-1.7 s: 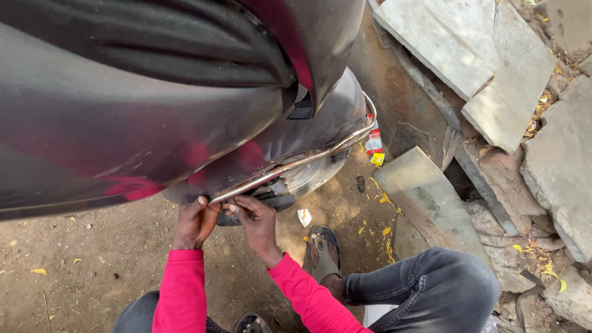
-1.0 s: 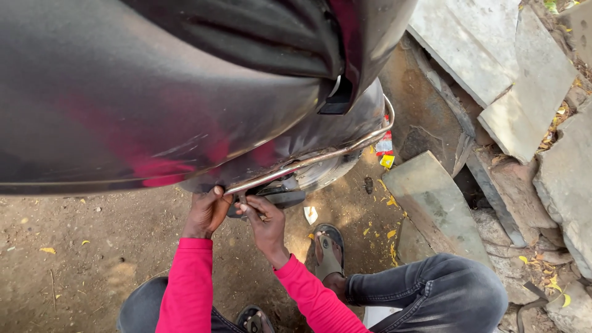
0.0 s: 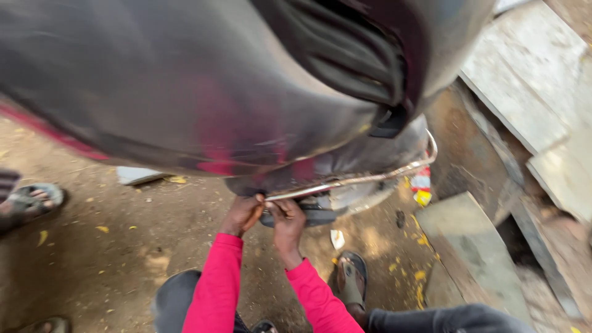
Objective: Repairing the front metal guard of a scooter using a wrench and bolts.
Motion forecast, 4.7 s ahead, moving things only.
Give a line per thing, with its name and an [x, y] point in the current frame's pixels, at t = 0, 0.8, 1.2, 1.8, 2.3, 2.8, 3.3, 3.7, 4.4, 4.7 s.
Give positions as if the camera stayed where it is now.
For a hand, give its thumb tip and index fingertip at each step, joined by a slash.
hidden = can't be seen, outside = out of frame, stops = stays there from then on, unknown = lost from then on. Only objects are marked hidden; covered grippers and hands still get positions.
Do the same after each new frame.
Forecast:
silver open-ended wrench: [265, 205] [270, 207] [278, 205] [272, 206] [278, 210] [291, 206] [318, 195] [306, 203] [282, 214] [280, 209]
left hand: [259, 194]/[265, 178] [267, 194]/[264, 174] [271, 190]/[275, 176] [270, 182]/[270, 169] [270, 183]/[272, 170] [269, 181]/[269, 167] [268, 179]/[266, 168] [265, 182]/[263, 170] [270, 190]/[268, 173] [271, 188]/[274, 179]
right hand: [268, 203]/[271, 193] [271, 208]/[273, 197] [266, 205]/[269, 197] [266, 206]/[266, 199] [274, 209]/[274, 201] [294, 210]/[292, 204] [320, 188]/[324, 180] [317, 210]/[314, 207] [279, 222]/[277, 207] [274, 214]/[275, 202]

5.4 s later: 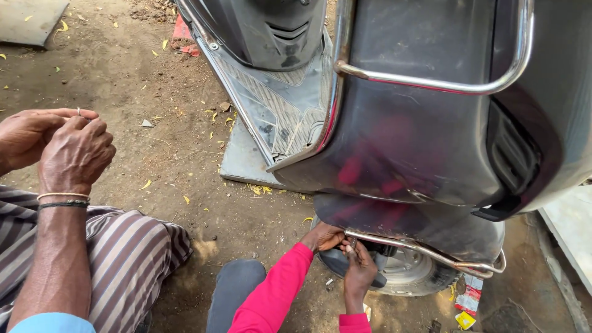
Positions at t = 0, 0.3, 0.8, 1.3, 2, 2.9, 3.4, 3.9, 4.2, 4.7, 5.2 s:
silver open-ended wrench: [352, 250] [354, 252] [351, 256] [392, 258] [381, 260] [358, 254] [366, 254] [354, 254] [358, 256] [358, 254] [360, 243]
left hand: [348, 227]/[350, 219] [346, 226]/[351, 215] [343, 227]/[349, 218] [347, 226]/[354, 219] [347, 225]/[353, 217] [348, 222]/[353, 215] [347, 224]/[354, 215] [348, 224]/[354, 216] [349, 223]/[354, 216] [348, 221]/[354, 212] [344, 214]/[350, 210]
right hand: [350, 248]/[354, 237] [353, 252]/[355, 242] [346, 260]/[345, 254] [393, 256]/[400, 254] [397, 266]/[393, 262] [353, 258]/[359, 249] [366, 258]/[370, 249] [350, 257]/[352, 249] [355, 256]/[359, 247] [353, 254]/[355, 249] [360, 250]/[359, 245]

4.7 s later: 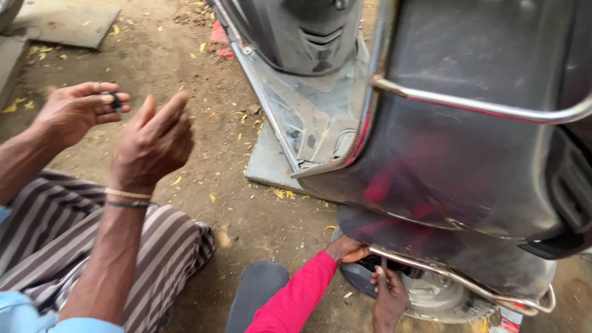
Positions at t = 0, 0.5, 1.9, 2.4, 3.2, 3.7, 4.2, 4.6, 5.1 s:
silver open-ended wrench: [384, 272] [386, 260] [399, 263] [405, 268] [396, 274] [384, 271] [380, 267] [375, 263] [401, 253]
left hand: [376, 235]/[383, 227] [372, 228]/[379, 224] [368, 229]/[378, 219] [372, 233]/[379, 219] [372, 236]/[378, 226] [372, 237]/[378, 227] [368, 235]/[373, 223] [366, 234]/[372, 219] [366, 227]/[372, 222]
right hand: [379, 271]/[381, 266] [386, 268]/[385, 262] [409, 267]/[408, 266] [409, 271]/[409, 268] [397, 281]/[398, 275] [380, 273]/[384, 266] [377, 273]/[382, 266] [370, 269]/[375, 262] [398, 259]/[398, 250]

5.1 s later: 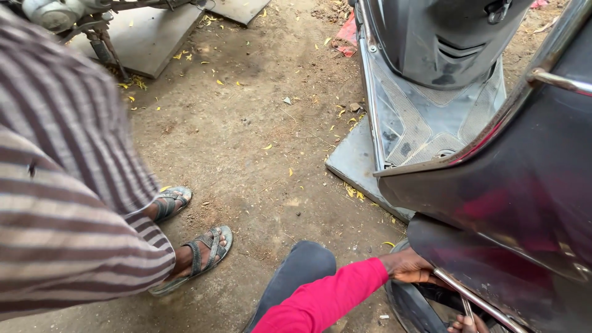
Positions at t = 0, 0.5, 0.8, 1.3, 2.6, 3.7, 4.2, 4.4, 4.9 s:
silver open-ended wrench: [468, 312] [469, 313] [470, 314] [473, 316] outside outside [442, 332] [443, 330] outside
left hand: [442, 265]/[450, 262] [448, 266]/[458, 259] [445, 274]/[462, 268] [433, 268]/[445, 256] [428, 267]/[440, 263] [430, 277]/[440, 272] stops

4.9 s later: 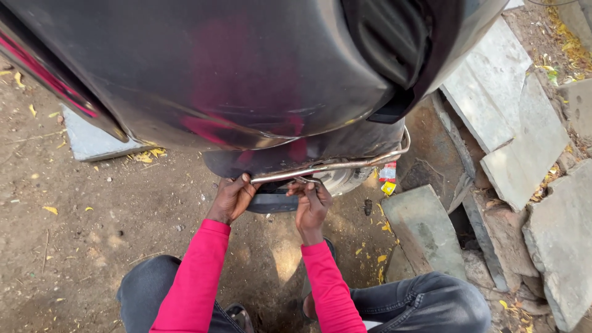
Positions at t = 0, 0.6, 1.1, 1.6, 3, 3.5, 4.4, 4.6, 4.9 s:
silver open-ended wrench: [309, 181] [285, 189] [285, 188] [279, 188] [280, 184] [281, 181] [281, 204] [296, 204] [304, 217]
left hand: [246, 173]/[251, 159] [247, 170]/[248, 151] [247, 172]/[246, 154] [247, 172]/[246, 154] [229, 168]/[232, 149] [225, 170]/[229, 159] [223, 172]/[229, 164] [237, 172]/[239, 162] [245, 172]/[244, 169]
right hand: [311, 184]/[304, 185] [288, 197]/[281, 191] [284, 191]/[277, 191] [278, 193]/[272, 194] [280, 186]/[278, 188] [279, 184]/[277, 187] [287, 216]/[281, 219] [301, 220]/[294, 222] [304, 238]/[300, 232]

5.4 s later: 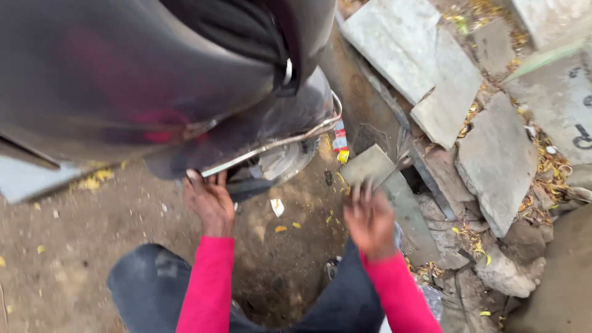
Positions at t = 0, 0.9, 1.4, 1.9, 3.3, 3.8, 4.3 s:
silver open-ended wrench: [385, 178] [357, 142] [379, 170] [385, 173] hidden hidden hidden
left hand: [191, 171]/[195, 167] [325, 158]/[321, 151] [324, 170]/[326, 167] [331, 167]/[327, 164] [291, 206]/[300, 200] [292, 203]/[296, 196] [297, 199]/[300, 195]
right hand: [372, 194]/[368, 193] [351, 141]/[343, 137] [365, 175]/[365, 172] [372, 181]/[375, 180] [304, 220]/[297, 225] [283, 211]/[274, 205] [279, 207]/[279, 213]

